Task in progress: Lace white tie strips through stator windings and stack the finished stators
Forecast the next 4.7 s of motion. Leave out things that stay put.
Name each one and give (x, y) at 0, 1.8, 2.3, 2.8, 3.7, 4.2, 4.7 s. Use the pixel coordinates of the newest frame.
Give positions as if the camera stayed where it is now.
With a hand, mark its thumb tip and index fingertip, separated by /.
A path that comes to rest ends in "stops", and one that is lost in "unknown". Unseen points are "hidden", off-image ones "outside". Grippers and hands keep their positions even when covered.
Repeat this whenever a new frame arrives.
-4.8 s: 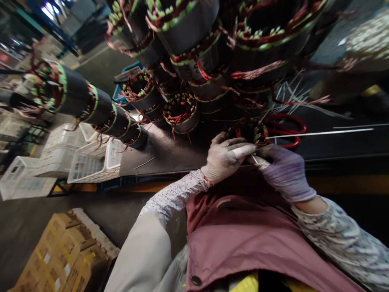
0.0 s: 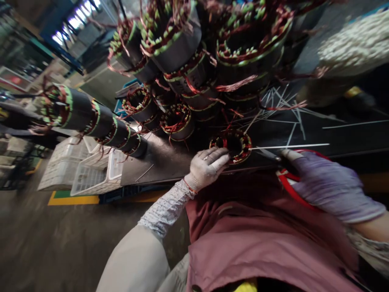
copper-wound stator: (231, 148) (127, 93) (114, 90) (123, 94) (126, 95) (125, 89) (125, 89)
copper-wound stator: (177, 122) (177, 122) (177, 122) (177, 122) (177, 122) (181, 120) (200, 152)
red-handled scissors: (289, 169) hidden hidden (195, 145) (141, 111) (218, 124) (298, 137)
left hand: (227, 164)/(229, 157) (135, 100)/(131, 77) (143, 130)/(145, 119) (114, 108)/(108, 92) (103, 110)/(108, 98) (187, 134)/(182, 128) (215, 178)/(205, 161)

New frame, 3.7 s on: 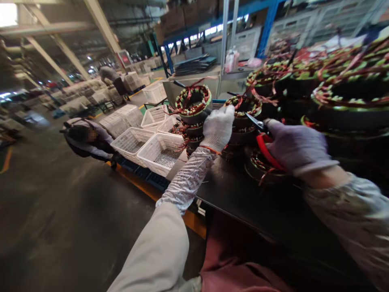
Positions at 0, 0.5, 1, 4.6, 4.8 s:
copper-wound stator: (264, 169) (277, 161) (318, 217) (339, 225) (340, 226)
red-handled scissors: (265, 138) (355, 201) outside outside outside
left hand: (226, 118)/(232, 110) (282, 180)/(275, 169) (348, 270)/(327, 235) (318, 247)/(343, 231) (328, 247)/(346, 237)

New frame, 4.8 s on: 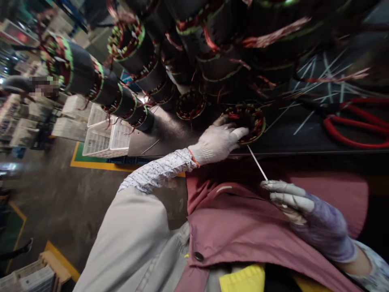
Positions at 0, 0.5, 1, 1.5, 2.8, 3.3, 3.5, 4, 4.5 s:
copper-wound stator: (244, 123) (245, 123) (242, 124) (241, 123) (244, 118) (246, 122) (246, 124) (251, 121) (251, 118)
white tie strip: (258, 163) (254, 160) (251, 143) (248, 143) (254, 124) (269, 167) stops
left hand: (235, 144)/(247, 130) (236, 141)/(249, 125) (242, 139)/(249, 130) (243, 140)/(254, 137) (239, 146)/(247, 120) (230, 137)/(236, 132) (220, 138)/(227, 134) (243, 138)/(260, 111) (239, 142)/(249, 110)
right hand: (276, 199)/(268, 192) (266, 192)/(260, 187) (253, 155)/(252, 153) (247, 146)/(248, 147) (287, 110)/(287, 131) (244, 140)/(246, 123) (246, 141)/(248, 125) (251, 140)/(262, 116) (259, 138)/(257, 128)

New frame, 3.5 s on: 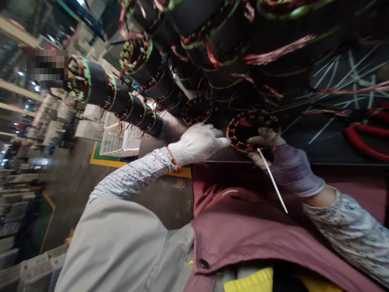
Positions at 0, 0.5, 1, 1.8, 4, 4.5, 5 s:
copper-wound stator: (252, 132) (258, 129) (258, 127) (243, 125) (256, 129) stops
left hand: (225, 146)/(232, 141) (249, 147)/(268, 119) (244, 151)/(256, 119) (238, 148)/(240, 138) (244, 145)/(259, 142) (250, 148)/(263, 140) (252, 148)/(263, 139)
right hand: (252, 150)/(255, 134) (258, 149)/(269, 125) (266, 148)/(264, 137) (241, 146)/(241, 143) unknown

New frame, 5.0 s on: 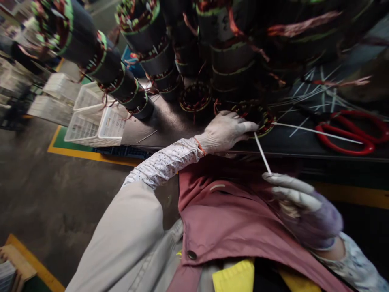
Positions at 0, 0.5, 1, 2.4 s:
white tie strip: (263, 153) (250, 139) (253, 140) (269, 123)
left hand: (247, 135)/(256, 128) (246, 135)/(256, 117) (250, 135)/(259, 132) (253, 130)/(256, 128)
right hand: (273, 192)/(270, 189) (254, 163)/(252, 161) (253, 143)/(253, 144) (277, 126)/(274, 132)

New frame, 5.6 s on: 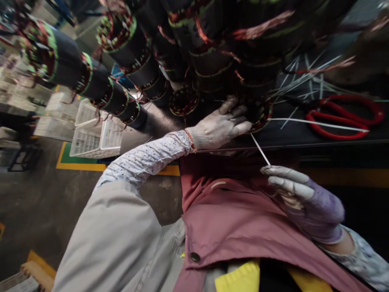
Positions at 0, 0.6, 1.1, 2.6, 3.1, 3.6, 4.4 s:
copper-wound stator: (252, 114) (255, 115) (253, 115) (253, 114) (251, 117) (243, 126) (242, 126)
red-handled scissors: (328, 115) (328, 115) (328, 115) (328, 115) (328, 115) (329, 133) (294, 167)
white tie strip: (261, 150) (259, 152) (253, 121) (254, 147) (263, 141) (271, 136) (271, 136)
left hand: (237, 130)/(249, 126) (242, 135)/(257, 119) (248, 130)/(254, 120) (249, 128)/(259, 121) (243, 139)/(250, 133) (239, 148)/(247, 132) (233, 148)/(241, 134)
right hand: (274, 186)/(265, 180) (269, 186)/(266, 179) (253, 146)/(248, 142) (254, 157)/(261, 159) unknown

